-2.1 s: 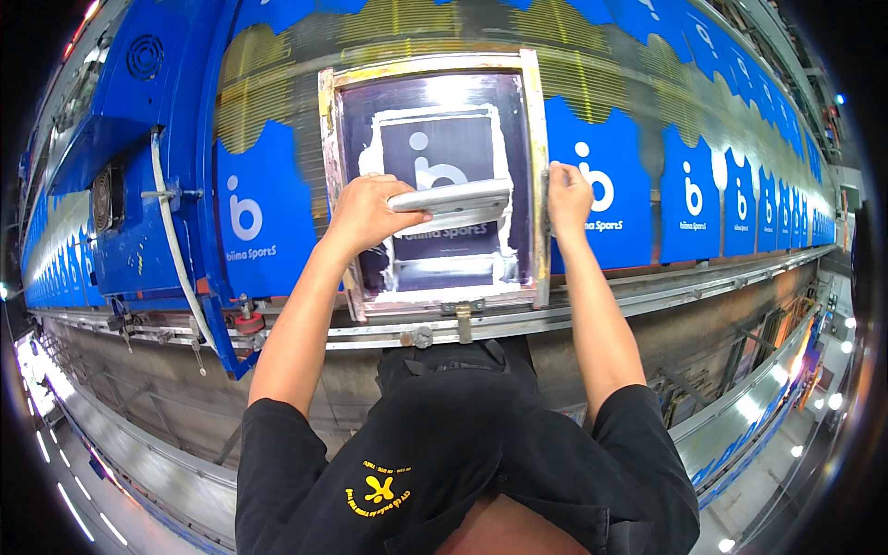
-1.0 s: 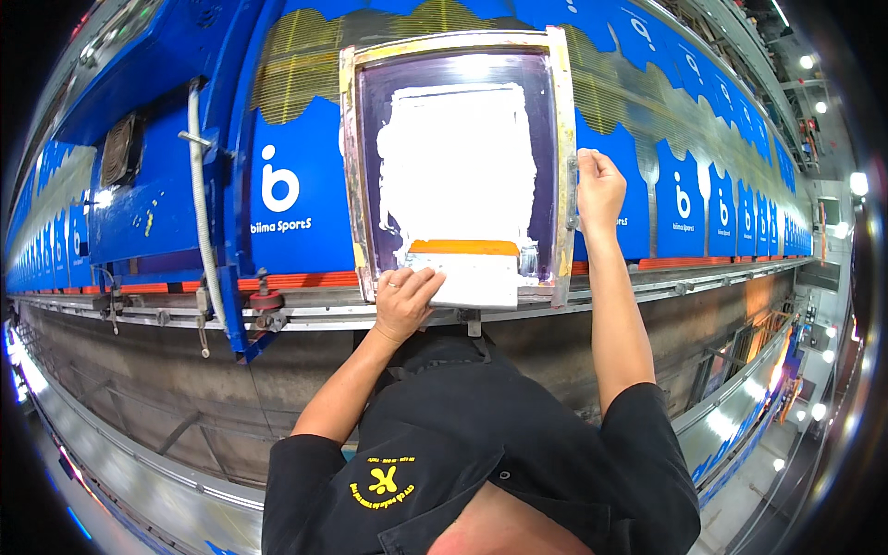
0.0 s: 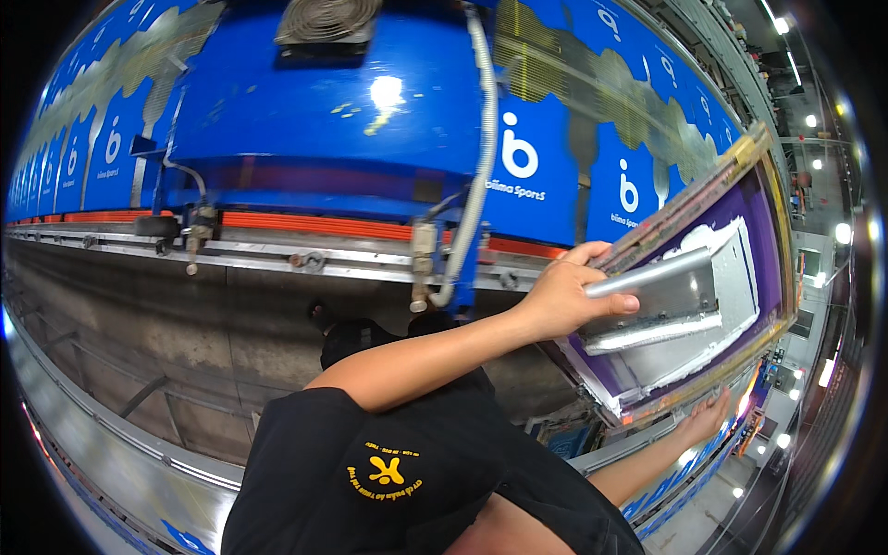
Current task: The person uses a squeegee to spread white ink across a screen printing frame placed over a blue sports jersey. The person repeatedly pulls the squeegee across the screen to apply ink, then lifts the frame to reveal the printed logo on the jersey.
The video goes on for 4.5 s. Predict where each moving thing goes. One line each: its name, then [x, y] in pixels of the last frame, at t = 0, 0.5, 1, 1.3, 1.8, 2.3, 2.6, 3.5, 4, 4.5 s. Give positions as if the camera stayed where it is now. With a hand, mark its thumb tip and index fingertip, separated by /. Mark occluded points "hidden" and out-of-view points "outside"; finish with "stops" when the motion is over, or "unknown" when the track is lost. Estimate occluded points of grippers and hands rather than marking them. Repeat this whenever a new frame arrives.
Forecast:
screen printing frame: [673, 289] [630, 228] [460, 159] [561, 251] [557, 269] [534, 261] [533, 268] [517, 247] stops
metal squeegee with orange blade: [649, 300] [567, 300] [280, 186] [534, 303] [548, 330] [620, 314] [638, 239] [561, 367] [572, 350] [560, 293]
left hand: [626, 312]/[611, 294] [525, 333]/[509, 296] [254, 216]/[271, 178] [538, 319]/[515, 288] [554, 348]/[531, 323] [608, 327]/[600, 305] [624, 243]/[618, 219] [533, 374]/[545, 361] [549, 358]/[546, 341] [532, 303]/[536, 287]
right hand: [729, 392]/[727, 385] [745, 339]/[740, 321] [693, 240]/[682, 218] [691, 288]/[684, 277] [672, 301]/[667, 295] [647, 291]/[648, 287] [646, 294]/[647, 291] [578, 377]/[588, 366] [595, 354]/[604, 343] [583, 311]/[591, 301]

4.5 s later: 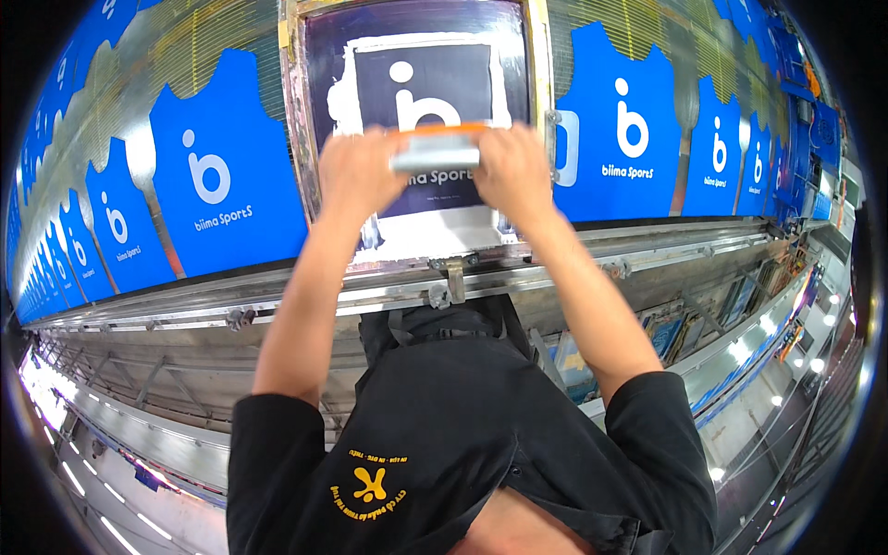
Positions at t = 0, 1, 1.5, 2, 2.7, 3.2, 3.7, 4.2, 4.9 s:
screen printing frame: [422, 118] [422, 118] [422, 118] [393, 114] [378, 110] [227, 148] [221, 155] [199, 167] [199, 167]
metal squeegee with orange blade: [436, 148] [416, 223] [420, 183] [385, 25] [384, 220] [233, 239] [181, 151] [182, 98] [219, 281]
left hand: [406, 168]/[403, 150] [398, 231]/[389, 218] [408, 214]/[383, 189] [358, 47]/[345, 31] [369, 248]/[356, 224] [215, 266]/[208, 247] [169, 171]/[163, 158] [177, 115]/[169, 110] [210, 297]/[203, 279]
right hand: [481, 164]/[480, 148] [456, 225]/[451, 213] [439, 185]/[462, 171] [511, 92]/[514, 95] [518, 57]/[524, 54] [313, 108]/[324, 99] [276, 127]/[295, 114] [191, 103]/[201, 82] [247, 295]/[230, 281]

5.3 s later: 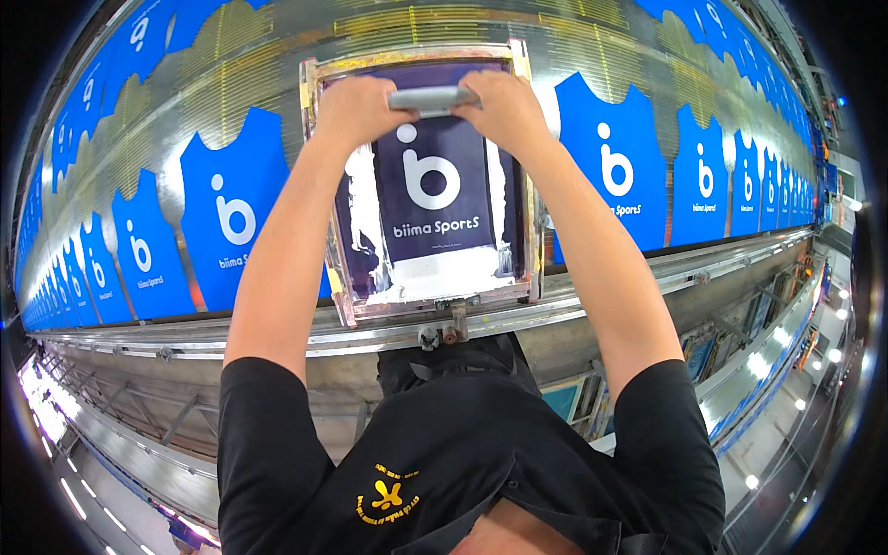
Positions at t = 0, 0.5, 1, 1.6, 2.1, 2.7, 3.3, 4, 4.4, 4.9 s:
screen printing frame: [426, 180] [426, 180] [426, 180] [426, 180] [431, 179] [439, 175] [352, 190] [273, 209] [249, 218] [249, 218]
metal squeegee with orange blade: [430, 101] [442, 267] [429, 122] [422, 248] [446, 158] [429, 129] [364, 291] [234, 197] [234, 148] [259, 298]
left hand: [417, 124]/[389, 116] [418, 277]/[415, 260] [415, 138]/[394, 130] [421, 270]/[387, 253] [432, 183]/[400, 161] [411, 152]/[401, 128] [340, 311]/[341, 291] [220, 213]/[215, 202] [227, 165]/[216, 158] [247, 311]/[240, 295]
right hand: [458, 115]/[468, 103] [473, 272]/[471, 256] [455, 133]/[464, 119] [436, 264]/[456, 242] [559, 156]/[565, 155] [560, 149]/[557, 150] [473, 148]/[479, 143] [343, 188]/[357, 177] [238, 157]/[250, 129] [283, 312]/[270, 299]

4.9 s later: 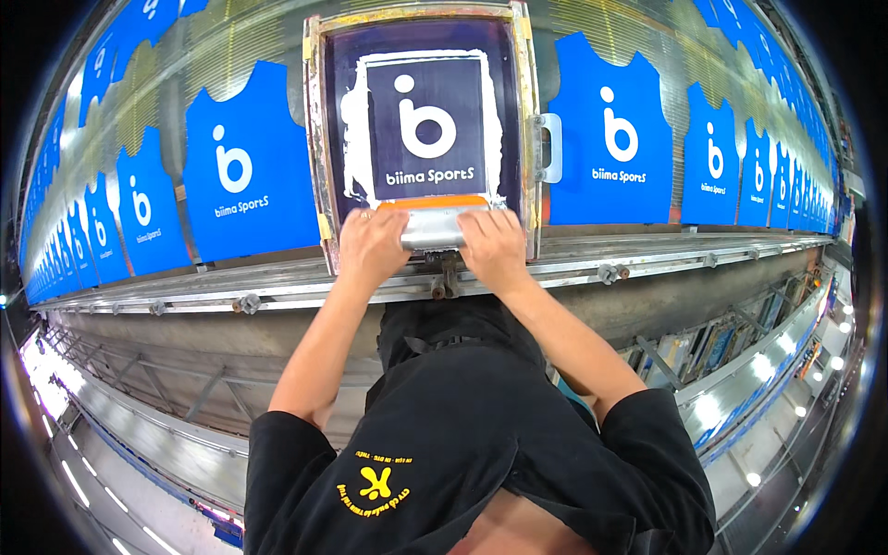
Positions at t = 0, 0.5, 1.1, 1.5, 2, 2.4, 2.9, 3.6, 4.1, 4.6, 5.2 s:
screen printing frame: [423, 135] [423, 135] [423, 135] [423, 135] [423, 135] [423, 135] [433, 136] [432, 131] [309, 142] [263, 163] [243, 168]
metal squeegee with orange blade: [434, 223] [431, 161] [434, 196] [433, 75] [437, 221] [449, 197] [450, 78] [440, 191] [315, 231] [236, 210] [235, 101]
left hand: [403, 241]/[404, 220] [417, 174]/[393, 164] [403, 214]/[406, 195] [418, 94]/[389, 85] [417, 230]/[408, 217] [439, 222]/[414, 204] [424, 95]/[408, 77] [419, 221]/[412, 191] [289, 261]/[290, 234] [215, 226]/[211, 208] [228, 113]/[221, 112]
right hand: [463, 242]/[462, 222] [467, 170]/[470, 152] [468, 210]/[466, 192] [454, 87]/[469, 72] [465, 229]/[468, 217] [458, 216]/[489, 199] [559, 116]/[570, 115] [554, 94]/[551, 97] [416, 98]/[428, 99] [326, 134]/[344, 125] [233, 108]/[253, 75]

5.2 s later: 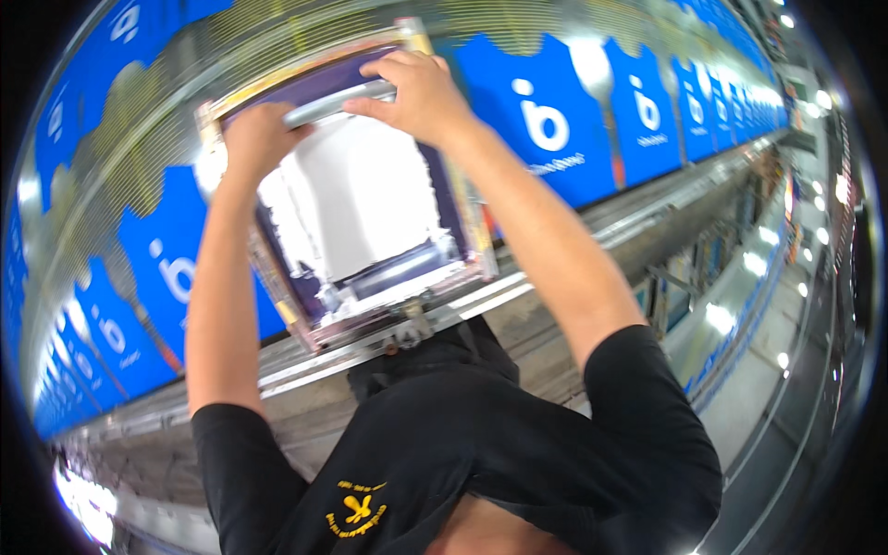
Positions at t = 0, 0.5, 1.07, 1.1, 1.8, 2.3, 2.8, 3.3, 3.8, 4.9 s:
screen printing frame: [350, 187] [350, 187] [350, 187] [350, 187] [350, 187] [350, 187] [350, 187] [354, 186] [357, 179] [193, 263]
metal squeegee with orange blade: [333, 107] [381, 260] [365, 206] [356, 178] [386, 264] [350, 167] [366, 260] [358, 156] [331, 118] [224, 346]
left hand: [312, 126]/[295, 127] [352, 285]/[353, 264] [352, 229]/[327, 223] [346, 201]/[315, 198] [366, 280]/[356, 267] [334, 181]/[321, 170] [371, 280]/[332, 276] [347, 182]/[314, 163] [320, 148]/[305, 129] [214, 370]/[203, 355]
right hand: [356, 111]/[369, 72] [415, 264]/[408, 250] [405, 206]/[397, 185] [394, 180]/[388, 157] [415, 263]/[411, 245] [380, 167]/[380, 151] [384, 273]/[399, 248] [484, 127]/[490, 125] [472, 122]/[472, 120] [255, 216]/[269, 202]

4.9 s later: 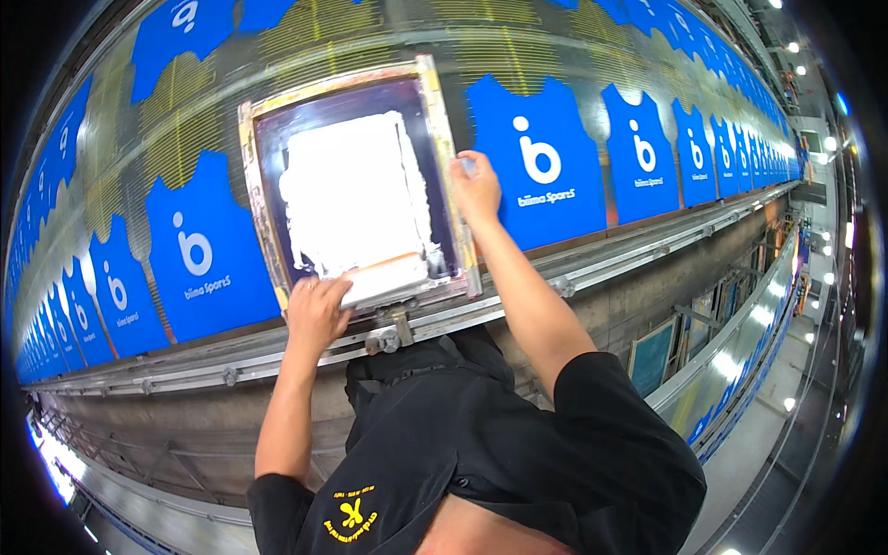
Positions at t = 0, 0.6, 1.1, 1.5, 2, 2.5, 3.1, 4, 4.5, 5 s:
screen printing frame: [358, 191] [358, 201] [358, 201] [358, 201] [358, 201] [358, 201] [358, 201] [371, 199] [369, 196] [289, 213]
metal squeegee with orange blade: [375, 282] [355, 120] [376, 264] [390, 301] [361, 172] [357, 159] [386, 291] [364, 127] [366, 213] [313, 300]
left hand: [345, 312]/[347, 286] [332, 139]/[321, 126] [351, 287]/[355, 268] [364, 330]/[364, 308] [347, 184]/[336, 174] [350, 178]/[331, 166] [368, 307]/[363, 296] [342, 145]/[334, 131] [350, 242]/[342, 217] [297, 335]/[289, 310]
right hand: [453, 163]/[463, 157] [396, 113]/[409, 91] [409, 278]/[401, 259] [427, 312]/[417, 293] [390, 178]/[390, 162] [378, 171]/[388, 150] [413, 298]/[412, 281] [469, 162]/[472, 163] [470, 143]/[469, 145] [391, 148]/[398, 147]

